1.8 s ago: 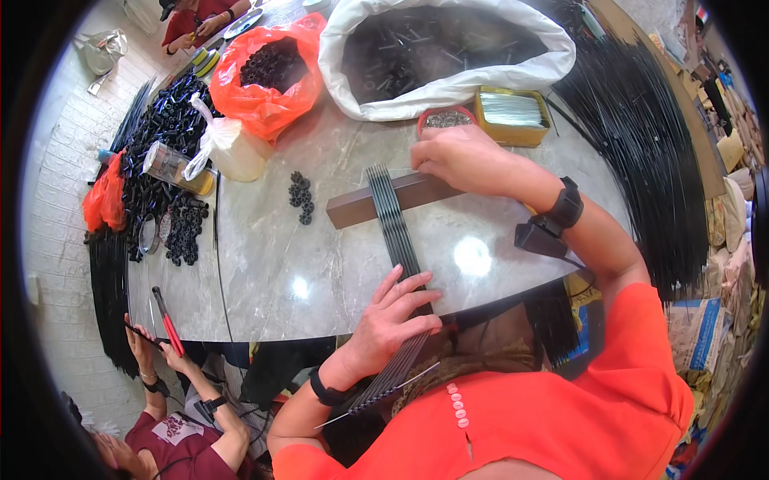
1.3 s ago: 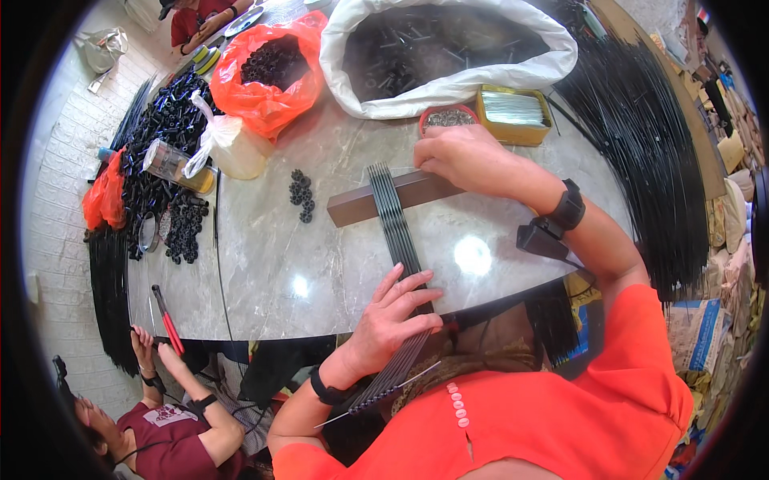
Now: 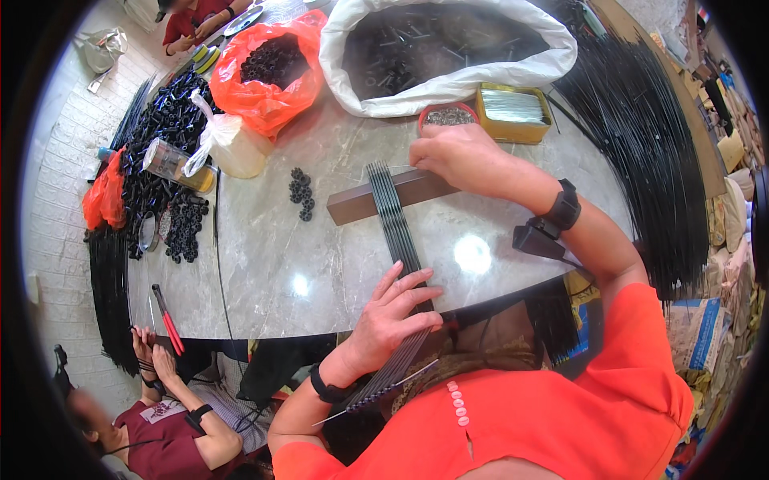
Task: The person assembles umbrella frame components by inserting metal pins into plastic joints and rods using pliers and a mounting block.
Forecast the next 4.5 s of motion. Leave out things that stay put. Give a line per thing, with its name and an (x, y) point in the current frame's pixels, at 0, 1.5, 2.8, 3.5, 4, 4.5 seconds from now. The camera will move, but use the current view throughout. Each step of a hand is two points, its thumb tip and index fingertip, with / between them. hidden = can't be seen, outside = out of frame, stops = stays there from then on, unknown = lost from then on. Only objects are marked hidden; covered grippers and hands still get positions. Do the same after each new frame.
thin metal wire pin: (399, 172) (390, 167) (377, 172) (372, 172) (371, 174) hidden
right hand: (426, 164)/(422, 162) (423, 162)/(420, 157) (417, 166)/(409, 160) (432, 140)/(429, 131) (519, 97)/(515, 94) (488, 96)/(485, 91)

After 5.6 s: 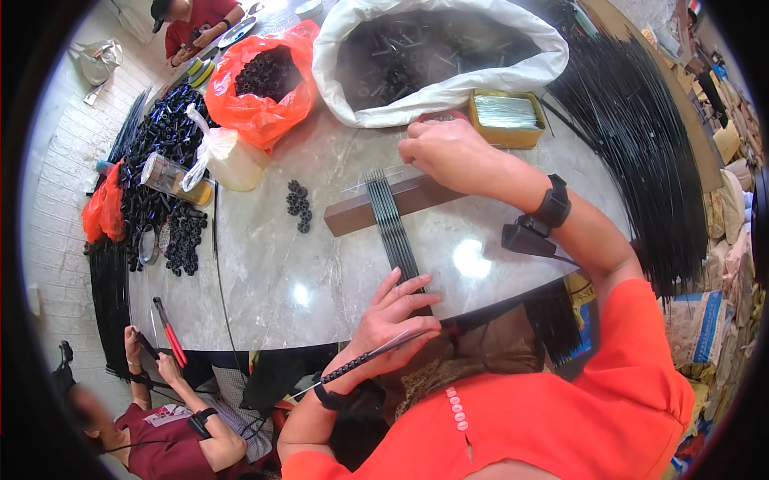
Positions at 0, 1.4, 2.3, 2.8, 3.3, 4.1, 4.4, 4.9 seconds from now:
thin metal wire pin: (398, 168) (394, 167) (389, 168) (389, 168) (388, 169) (382, 172) stops
right hand: (421, 160)/(418, 159) (419, 159)/(413, 159) (413, 163)/(404, 162) (413, 162)/(404, 161) (409, 161)/(403, 161) (406, 164)/(398, 164) (406, 165)/(398, 165) (394, 167)/(392, 164)

